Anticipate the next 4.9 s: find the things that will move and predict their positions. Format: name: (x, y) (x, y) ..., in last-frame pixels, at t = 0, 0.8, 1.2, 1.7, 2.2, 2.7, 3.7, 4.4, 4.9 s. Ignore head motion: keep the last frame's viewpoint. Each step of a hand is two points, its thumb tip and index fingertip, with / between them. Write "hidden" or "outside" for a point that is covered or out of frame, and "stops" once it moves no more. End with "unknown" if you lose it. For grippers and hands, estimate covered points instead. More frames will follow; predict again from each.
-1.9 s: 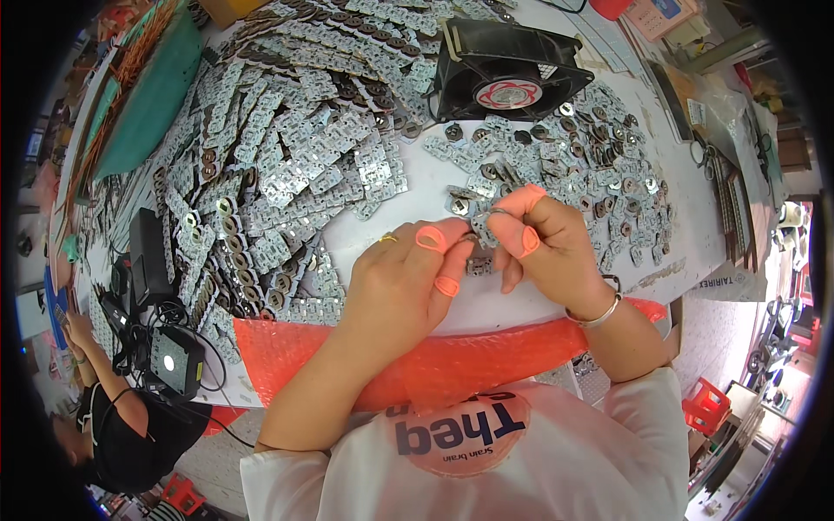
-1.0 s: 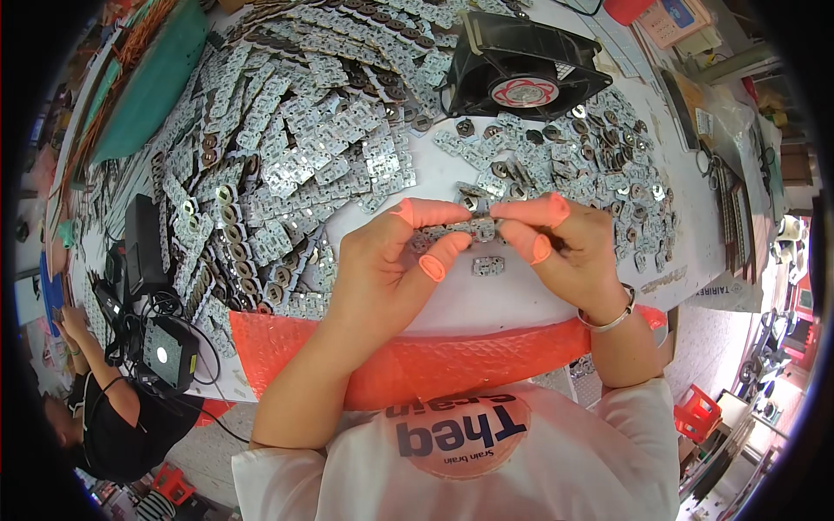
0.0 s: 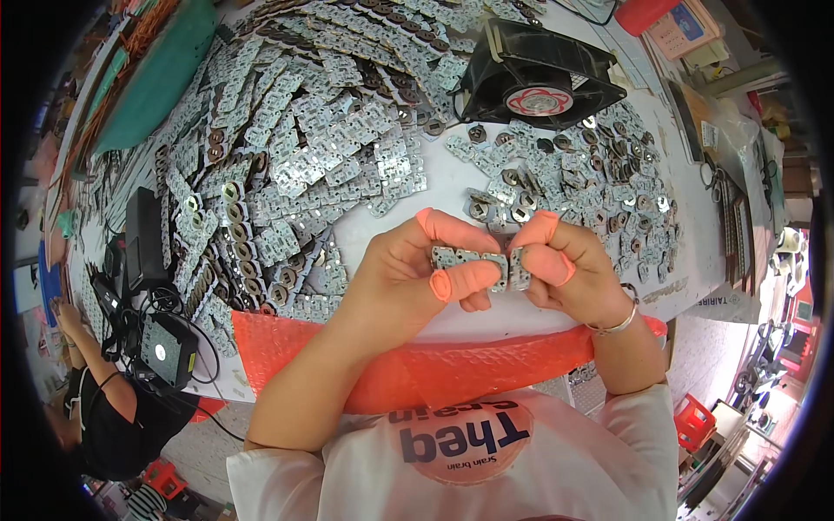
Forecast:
metal strip of linked plates: (472, 264) (503, 243) (462, 238) (473, 239) (475, 238) (472, 239) (504, 228) (527, 220) (495, 221)
left hand: (490, 274)/(482, 247) (480, 263)/(486, 238) (472, 252)/(473, 219) (475, 256)/(476, 226) (478, 251)/(474, 221) (479, 250)/(474, 219) (504, 242)/(499, 216) (514, 238)/(515, 219) (487, 234)/(491, 210)
right hand: (525, 254)/(519, 261) (520, 238)/(516, 246) (526, 219)/(523, 217) (536, 228)/(533, 227) (532, 228)/(529, 221) (533, 222)/(529, 213) (531, 230)/(526, 225) (547, 199)/(545, 207) (519, 219)/(516, 218)

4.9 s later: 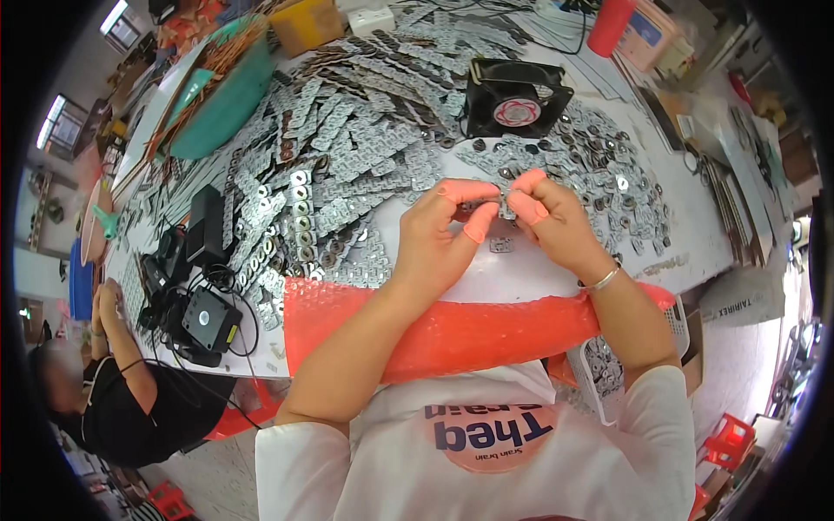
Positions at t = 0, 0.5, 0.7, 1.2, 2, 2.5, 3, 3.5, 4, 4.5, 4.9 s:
metal strip of linked plates: (493, 203) (501, 205) (500, 196) (469, 194) (487, 188) (472, 194) (478, 197) (500, 210) (503, 207) (498, 201) (501, 208)
left hand: (487, 212)/(487, 193) (488, 211)/(490, 194) (488, 209)/(489, 190) (477, 199)/(474, 178) (478, 187)/(467, 166) (461, 187)/(451, 167) (465, 208)/(455, 176) (486, 221)/(486, 198) (491, 211)/(493, 192) (484, 214)/(486, 192) (488, 220)/(493, 197)
right hand: (510, 199)/(510, 203) (513, 188)/(511, 198) (512, 184)/(512, 195) (528, 175)/(530, 185) (509, 191)/(504, 200) (499, 205)/(493, 206) (505, 192)/(501, 206) (510, 200)/(511, 211) (514, 209)/(516, 219) (512, 206)/(519, 215) (524, 200)/(522, 207)

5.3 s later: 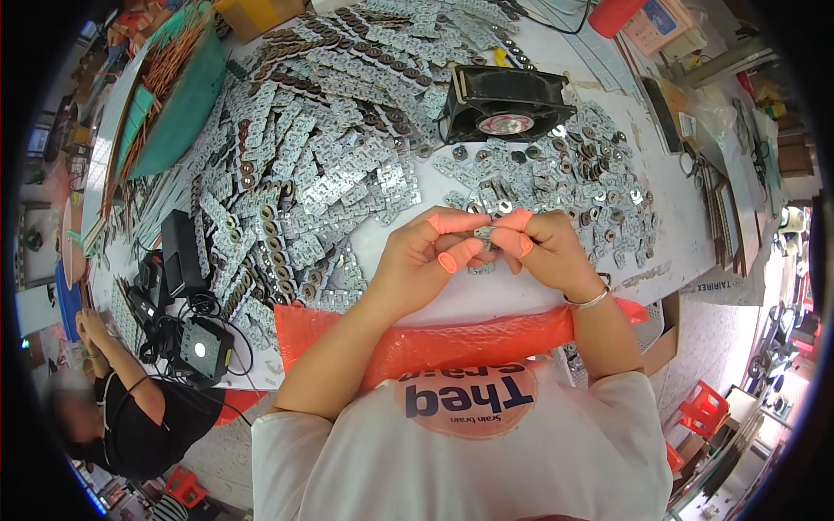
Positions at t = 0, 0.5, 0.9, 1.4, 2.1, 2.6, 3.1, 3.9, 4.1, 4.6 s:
long metal strip of linked plates: hidden hidden hidden hidden hidden hidden hidden (381, 174) (405, 194) hidden
left hand: (473, 247)/(485, 222) (471, 244)/(470, 220) (470, 253)/(462, 230) (431, 231)/(433, 213) (418, 280)/(416, 243) (416, 285)/(419, 258) (438, 277)/(435, 251) (415, 231)/(404, 208) (421, 244)/(411, 224) (419, 229)/(439, 208)
right hand: (496, 233)/(495, 241) (495, 221)/(498, 236) (496, 223)/(495, 237) (482, 247)/(473, 236) (541, 215)/(549, 212) (493, 286)/(501, 288) (486, 210)/(483, 216) (464, 264)/(462, 254) (497, 236)/(500, 229) (502, 208)/(491, 205)

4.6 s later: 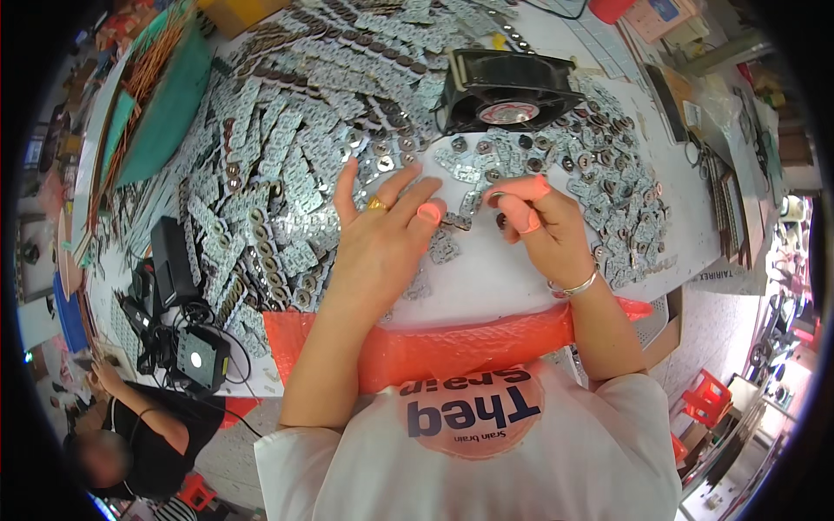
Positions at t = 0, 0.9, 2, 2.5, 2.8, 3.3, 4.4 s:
metal strip of linked plates: hidden hidden (435, 244) (474, 244) (483, 234) (484, 232) (468, 249)
left hand: (421, 227)/(442, 205) (395, 214)/(383, 180) (425, 255)/(419, 241) (470, 260)/(469, 241) (468, 249)/(470, 229) (468, 241)/(469, 223) (478, 256)/(479, 233)
right hand: (510, 204)/(498, 200) (473, 214)/(472, 216) (460, 257)/(465, 252) (498, 243)/(495, 250) (498, 229)/(505, 232) (500, 231)/(507, 237) (519, 236)/(514, 231)

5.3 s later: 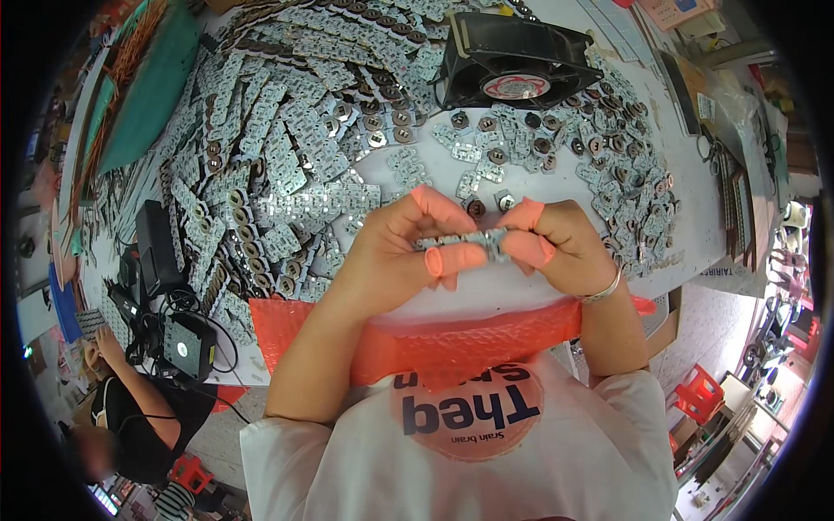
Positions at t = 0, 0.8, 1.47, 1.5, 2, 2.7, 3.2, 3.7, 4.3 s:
metal strip of linked plates: (459, 241) (456, 227) (463, 231) (463, 231) (465, 235) (476, 212) (477, 215) (461, 224) (467, 225)
left hand: (475, 255)/(457, 229) (473, 231)/(468, 211) (476, 239)/(484, 219) (475, 241)/(483, 216) (474, 246)/(466, 214) (474, 234)/(471, 217) (473, 232)/(465, 213) (471, 233)/(473, 209) (475, 235)/(470, 207)
right hand: (502, 247)/(501, 243) (506, 212)/(507, 224) (527, 212)/(513, 202) (523, 218)/(510, 208) (509, 231)/(503, 243) (507, 218)/(511, 224) (513, 215)/(516, 228) (524, 207)/(518, 203) (505, 226)/(495, 225)

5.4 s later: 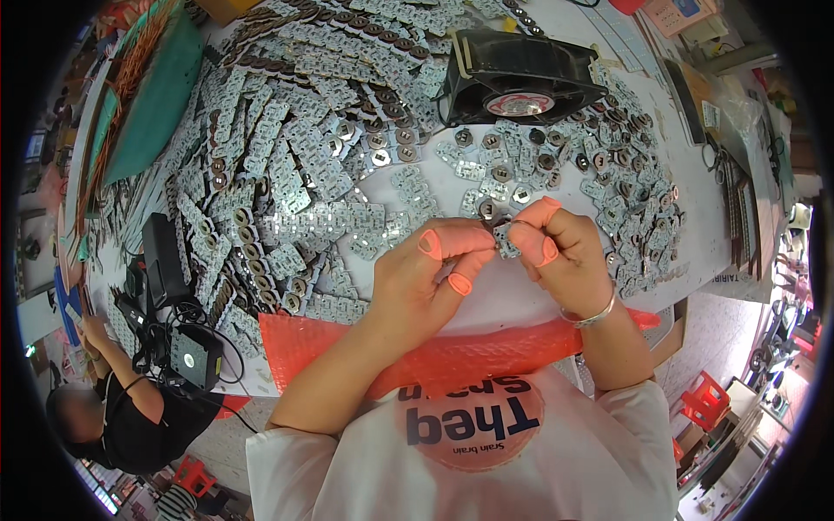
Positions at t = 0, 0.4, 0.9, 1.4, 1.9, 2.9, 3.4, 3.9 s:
metal strip of linked plates: (495, 237) (476, 237) (490, 241) (487, 236) (487, 251) (498, 245) (507, 233) (496, 242)
left hand: (482, 254)/(485, 239) (472, 250)/(473, 220) (479, 253)/(474, 227) (479, 249)/(474, 221) (478, 260)/(472, 236) (476, 257)/(478, 239) (489, 256)/(497, 239) (485, 259)/(494, 231)
right hand: (516, 232)/(518, 239) (525, 234)/(526, 224) (528, 232)/(519, 218) (532, 226)/(528, 219) (510, 253)/(504, 252) (512, 239)/(511, 244) (522, 225)/(519, 219) (535, 226)/(527, 223)

